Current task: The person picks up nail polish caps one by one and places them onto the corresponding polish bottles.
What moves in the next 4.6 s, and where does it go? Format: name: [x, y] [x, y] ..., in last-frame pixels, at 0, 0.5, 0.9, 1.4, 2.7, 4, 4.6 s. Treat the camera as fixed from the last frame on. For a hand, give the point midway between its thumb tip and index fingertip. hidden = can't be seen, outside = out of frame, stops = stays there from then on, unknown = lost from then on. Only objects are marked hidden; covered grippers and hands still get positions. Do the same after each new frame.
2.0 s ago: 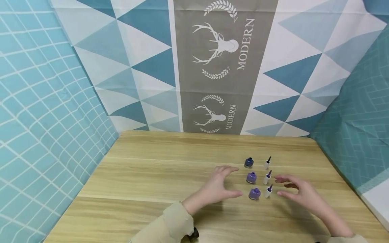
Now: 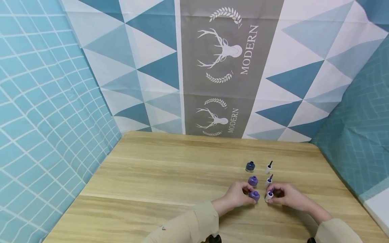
purple nail polish bottle: [255, 196] [249, 197] [242, 197] [234, 194] [220, 178] [228, 180] [229, 180]
white nail polish cap with purple brush: [269, 197] [269, 194] [268, 189] [269, 181] [263, 160] [253, 164] [251, 165]
left hand: [253, 201] [248, 202] [240, 202] [233, 199] [219, 181] [227, 182] [228, 183]
right hand: [266, 199] [267, 198] [266, 193] [265, 183] [260, 161] [250, 165] [248, 167]

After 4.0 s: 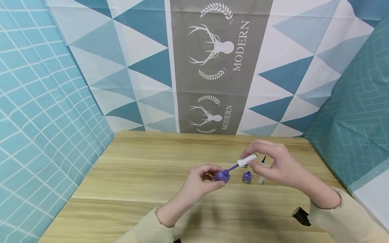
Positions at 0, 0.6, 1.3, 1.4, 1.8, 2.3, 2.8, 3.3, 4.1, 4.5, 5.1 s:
white nail polish cap with purple brush: [246, 161] [244, 162] [242, 164] [242, 164] [241, 166] [239, 167] [238, 169] [235, 169] [229, 163] stops
right hand: [243, 162] [241, 164] [239, 166] [239, 167] [237, 168] [235, 170] [234, 172] [231, 171] [225, 163] stops

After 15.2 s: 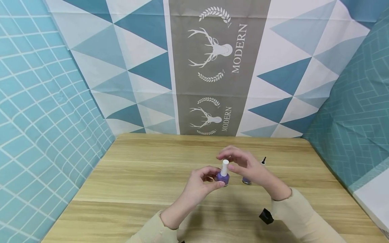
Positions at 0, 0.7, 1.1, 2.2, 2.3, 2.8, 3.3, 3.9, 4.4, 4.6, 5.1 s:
purple nail polish bottle: [223, 178] [224, 179] [223, 179] [222, 177] [222, 177] [218, 174] [208, 168] [192, 161] [182, 155] [179, 153] [175, 152]
white nail polish cap with purple brush: [224, 167] [225, 169] [225, 169] [223, 166] [223, 166] [220, 164] [209, 159] [192, 154] [181, 147] [178, 147] [174, 145]
left hand: [222, 179] [222, 181] [222, 180] [221, 179] [221, 178] [218, 175] [207, 169] [191, 162] [179, 155] [176, 154] [172, 153]
right hand: [219, 164] [220, 169] [220, 168] [217, 166] [217, 166] [222, 159] [239, 153] [260, 150] [274, 151] [275, 155] [274, 163]

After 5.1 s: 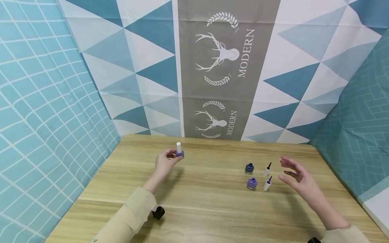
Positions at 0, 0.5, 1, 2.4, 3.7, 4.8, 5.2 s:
left hand: [177, 155] [176, 154] [178, 156] [178, 159] [185, 163] [217, 174] [230, 177]
right hand: [280, 168] [279, 175] [268, 182] [263, 188] stops

